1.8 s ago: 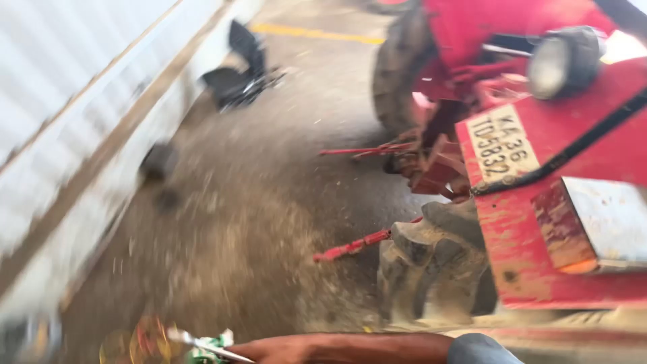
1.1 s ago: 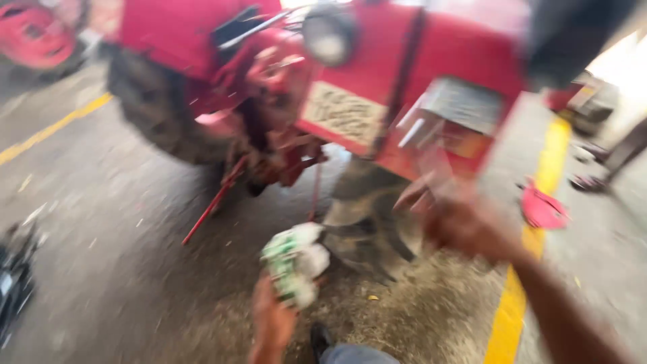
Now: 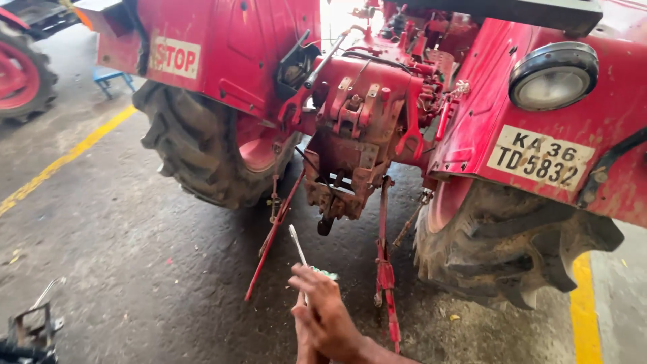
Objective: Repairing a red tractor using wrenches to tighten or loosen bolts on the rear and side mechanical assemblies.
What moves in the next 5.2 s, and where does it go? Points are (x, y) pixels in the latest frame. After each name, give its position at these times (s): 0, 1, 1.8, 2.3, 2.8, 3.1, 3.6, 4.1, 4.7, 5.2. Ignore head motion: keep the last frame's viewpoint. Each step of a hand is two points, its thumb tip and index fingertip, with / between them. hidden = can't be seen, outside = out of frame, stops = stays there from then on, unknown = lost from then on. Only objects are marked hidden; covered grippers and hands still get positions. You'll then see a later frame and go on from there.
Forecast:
green and white rag: (322, 275) (312, 172) outside hidden hidden hidden hidden hidden hidden hidden
double open-ended wrench: (300, 257) (298, 173) (354, 131) (347, 130) (329, 108) (341, 129) (365, 141) (319, 150) (261, 205) (281, 188)
left hand: (305, 290)/(316, 279) (300, 165)/(306, 169) outside unknown
right hand: (297, 308)/(292, 281) (320, 197)/(313, 199) (359, 147)/(356, 147) (352, 145)/(352, 148) (335, 122)/(336, 127) (362, 145)/(359, 148) (404, 149)/(390, 146) (337, 152)/(322, 151) (264, 203)/(262, 203) (303, 179)/(300, 182)

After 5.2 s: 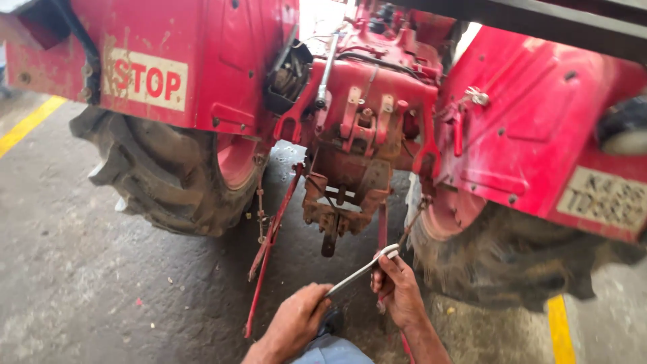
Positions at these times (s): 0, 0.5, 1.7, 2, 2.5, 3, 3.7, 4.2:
double open-ended wrench: (359, 273) (380, 206) (317, 177) (352, 164) (389, 158) (380, 175) (356, 179) (317, 141)
red forked hydraulic lift arm: (428, 136) (428, 136) (428, 136) (428, 136) (438, 139) (437, 129) (436, 129) (445, 132)
red forked hydraulic lift arm: (298, 109) (298, 109) (298, 109) (298, 109) (298, 109) (304, 99) (303, 93) (303, 84)
left hand: (329, 304)/(332, 291) (345, 233)/(342, 224) (329, 162)/(339, 168) (364, 151)/(373, 157) (398, 145)/(403, 153) (388, 159)/(393, 165) (361, 165)/(365, 170) (314, 127)/(314, 123)
right hand: (384, 259)/(376, 259) (390, 194)/(380, 202) (327, 185)/(331, 183) (426, 169)/(425, 170) (446, 150)/(435, 156) (454, 140)/(445, 155) (426, 118)/(411, 123) (461, 141)/(444, 142)

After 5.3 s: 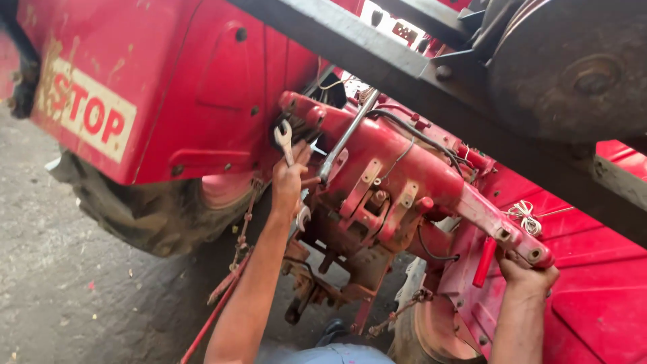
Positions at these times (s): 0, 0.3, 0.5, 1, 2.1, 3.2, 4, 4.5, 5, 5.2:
double open-ended wrench: (293, 174) (243, 255) (205, 296) (219, 283) hidden hidden (301, 176) (290, 234) (276, 268) (268, 286)
red forked hydraulic lift arm: (500, 227) (485, 222) stops
red forked hydraulic lift arm: (315, 113) (305, 128) stops
left hand: (300, 169)/(302, 142) (253, 245)/(264, 224) (220, 282)/(232, 266) (230, 260)/(239, 253) (260, 210)/(268, 212) (255, 217)/(262, 220) (261, 219)/(268, 223) (284, 242)/(291, 242) unknown
right hand: (562, 254)/(543, 237) (455, 281)/(444, 276) (317, 292)/(319, 285) (259, 255)/(267, 247) (311, 165)/(309, 167) (318, 163)/(317, 165) (307, 177)/(308, 180) unknown

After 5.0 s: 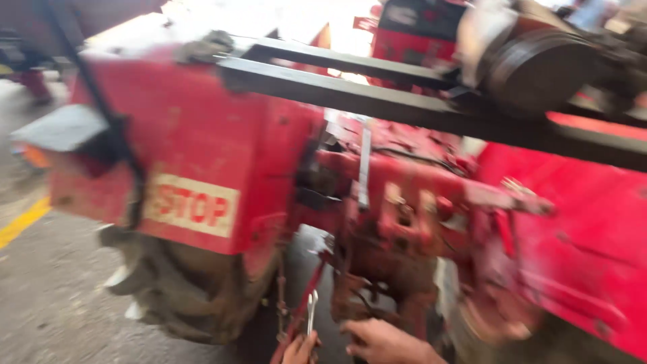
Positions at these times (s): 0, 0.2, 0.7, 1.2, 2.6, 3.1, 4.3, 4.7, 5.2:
double open-ended wrench: (359, 300) (365, 316) outside outside outside outside (552, 107) (525, 111) (501, 112)
right hand: (356, 348)/(348, 336) outside/(399, 354) outside outside unknown

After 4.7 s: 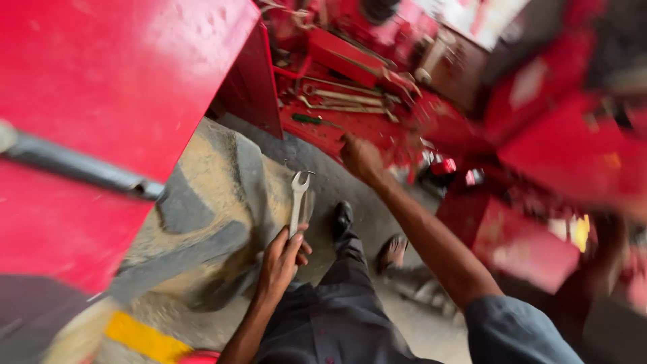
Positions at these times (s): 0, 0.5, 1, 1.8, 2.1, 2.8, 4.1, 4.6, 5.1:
double open-ended wrench: (295, 217) (319, 174) (289, 219) outside outside outside outside outside outside
long ring spanner: (349, 108) (349, 108) (347, 123) outside outside outside outside outside outside
shorter ring spanner: (347, 97) (347, 97) (343, 99) outside outside outside outside outside outside
left hand: (298, 233)/(307, 225) (327, 186)/(330, 182) (295, 242)/(300, 232) outside outside outside outside outside outside
right hand: (343, 152)/(342, 142) (346, 108)/(345, 98) (342, 118)/(346, 126) outside outside outside outside outside outside

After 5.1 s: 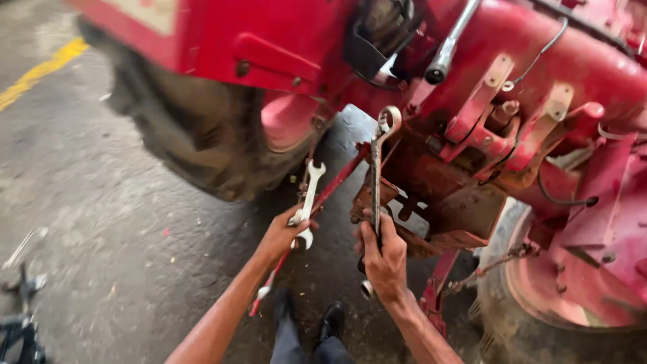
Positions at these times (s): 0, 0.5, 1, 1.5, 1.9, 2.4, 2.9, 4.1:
double open-ended wrench: (308, 204) (347, 176) (354, 170) (343, 169) (342, 174) (318, 159) (369, 98) hidden
long ring spanner: (376, 197) (431, 179) (411, 171) (387, 190) (336, 241) (323, 201) (349, 157) (353, 161)
shorter ring spanner: (281, 255) (312, 203) (317, 193) (309, 196) (309, 202) (281, 193) (335, 136) hidden
left hand: (307, 223)/(312, 209) (340, 190)/(345, 178) (343, 187)/(351, 172) (335, 187)/(342, 174) (335, 192)/(338, 184) (308, 173)/(317, 163) (359, 113)/(366, 109) (378, 72)/(378, 66)
right hand: (366, 226)/(365, 216) (395, 191)/(403, 195) (389, 181)/(399, 182) (366, 198)/(378, 193) (325, 254)/(317, 251) (320, 204)/(316, 200) (341, 159)/(341, 159) (344, 169)/(345, 168)

